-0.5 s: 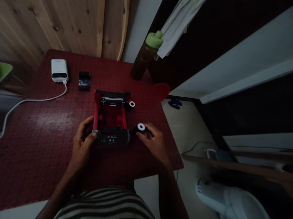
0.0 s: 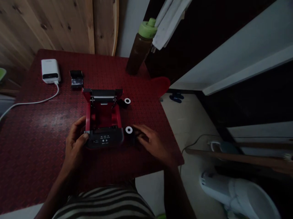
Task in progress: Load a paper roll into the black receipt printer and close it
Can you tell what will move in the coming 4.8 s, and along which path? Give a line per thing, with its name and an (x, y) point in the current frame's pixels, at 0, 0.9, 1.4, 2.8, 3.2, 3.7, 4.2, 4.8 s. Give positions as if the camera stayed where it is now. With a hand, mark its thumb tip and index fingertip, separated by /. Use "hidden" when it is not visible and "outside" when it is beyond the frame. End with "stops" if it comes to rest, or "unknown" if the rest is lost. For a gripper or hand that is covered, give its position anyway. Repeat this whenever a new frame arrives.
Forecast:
black paper roll with white ends: (126, 103) (142, 110) (104, 119) (101, 120) (102, 121) hidden hidden hidden
left hand: (88, 131)/(86, 117) (88, 131)/(87, 117) (87, 132)/(87, 118) (87, 132)/(87, 119) (76, 90)/(85, 92) (91, 123)/(86, 110) (92, 124)/(87, 111) (89, 131)/(87, 118)
right hand: (138, 135)/(130, 126) (133, 115)/(137, 105) (108, 122)/(100, 118) (104, 119)/(100, 125) (108, 128)/(102, 130) (109, 131)/(104, 132) (107, 135)/(101, 132) (113, 145)/(123, 126)

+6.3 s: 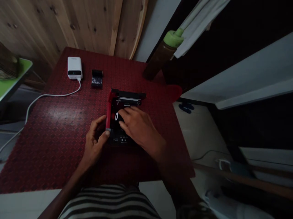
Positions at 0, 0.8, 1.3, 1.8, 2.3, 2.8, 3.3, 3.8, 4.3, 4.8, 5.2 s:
black paper roll with white ends: (152, 135) (152, 135) (151, 136) (172, 136) (119, 119) (119, 118) (121, 119) (120, 119) (124, 118) hidden hidden
black paper roll with white ends: (120, 117) (146, 110) stops
left hand: (109, 129)/(107, 117) (108, 128)/(107, 116) (108, 128)/(107, 117) (108, 129)/(107, 117) (108, 130)/(106, 117) (109, 129)/(107, 117) (108, 130)/(107, 117) (108, 129)/(107, 117) (110, 99)/(107, 90) (116, 118)/(108, 105) (116, 121)/(110, 109)
right hand: (121, 120)/(117, 118) (141, 111)/(145, 108) (149, 141)/(146, 132) (155, 137)/(154, 128) (124, 120)/(119, 120) (121, 119)/(116, 118) (122, 126)/(119, 132) (125, 126)/(123, 134) (128, 123)/(124, 128) (132, 132)/(125, 134) (132, 131)/(126, 134)

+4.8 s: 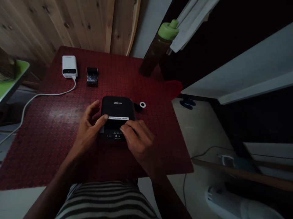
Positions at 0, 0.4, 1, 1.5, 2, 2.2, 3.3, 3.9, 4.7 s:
black paper roll with white ends: hidden hidden hidden hidden (117, 118) (117, 118) (153, 123) (141, 132) (140, 131)
black paper roll with white ends: (141, 106) (141, 106) (141, 106) (141, 106) (141, 106) (141, 106) (141, 106) (141, 106) (158, 107)
left hand: (108, 114)/(101, 102) (109, 117)/(104, 106) (105, 123)/(102, 111) (105, 124)/(101, 112) (104, 125)/(102, 111) stops
right hand: (125, 128)/(118, 130) (125, 127)/(119, 130) (133, 135)/(136, 124) (124, 142)/(132, 128) (123, 141)/(130, 128) (133, 137)/(134, 125) (148, 127)/(147, 120) (149, 138)/(143, 125) (149, 111)/(151, 104)

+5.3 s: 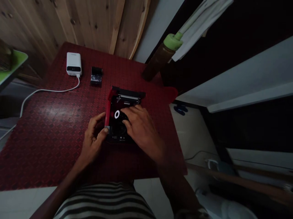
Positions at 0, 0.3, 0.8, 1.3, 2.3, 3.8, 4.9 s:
black paper roll with white ends: (121, 115) (118, 115) (119, 117) (120, 118) hidden (121, 119) (134, 116)
left hand: (107, 127)/(106, 114) (107, 126)/(106, 114) (108, 126)/(105, 114) (106, 119)/(103, 106) (114, 119)/(109, 106) (107, 126)/(105, 113) (107, 126)/(106, 113)
right hand: (126, 119)/(119, 116) (123, 116)/(118, 118) (125, 119)/(114, 120) (125, 122)/(120, 126) (126, 133)/(121, 129) (138, 138)/(143, 126) (131, 119)/(129, 114)

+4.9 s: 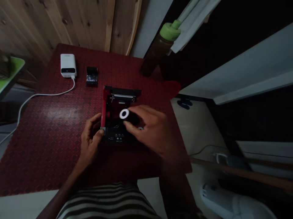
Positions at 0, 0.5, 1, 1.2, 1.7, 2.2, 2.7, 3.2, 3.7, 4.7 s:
black paper roll with white ends: (141, 129) (141, 129) (141, 129) (141, 133) (159, 129) (114, 115) (114, 116) (115, 117) (119, 119) hidden
black paper roll with white ends: (129, 116) (142, 106) stops
left hand: (103, 127)/(102, 114) (102, 127)/(102, 115) (102, 127)/(102, 115) (102, 127)/(102, 114) (101, 127)/(101, 114) (102, 128)/(102, 114) (102, 128)/(101, 114) (102, 128)/(102, 114) (96, 92)/(102, 86) (108, 110)/(104, 100)
right hand: (127, 118)/(124, 114) (138, 106)/(139, 103) (146, 125)/(145, 120) (142, 137)/(139, 128) (149, 132)/(146, 122) (121, 118)/(115, 118) (119, 116)/(113, 117) (119, 124)/(116, 131) (125, 126)/(119, 129) (126, 132)/(120, 132)

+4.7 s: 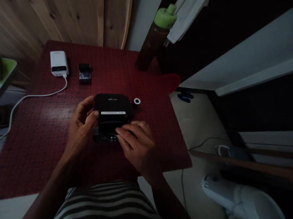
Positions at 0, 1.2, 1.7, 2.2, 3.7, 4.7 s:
black paper roll with white ends: hidden hidden hidden (112, 120) (146, 128) (132, 129)
left hand: (99, 109)/(95, 98) (98, 126)/(95, 112) (99, 127)/(96, 112) (98, 127)/(95, 111) (97, 127)/(95, 113) (95, 127)/(94, 112)
right hand: (119, 131)/(113, 132) (121, 144)/(131, 127) (118, 142)/(126, 127) (119, 142)/(126, 128) (143, 132)/(142, 124) (134, 134)/(128, 121)

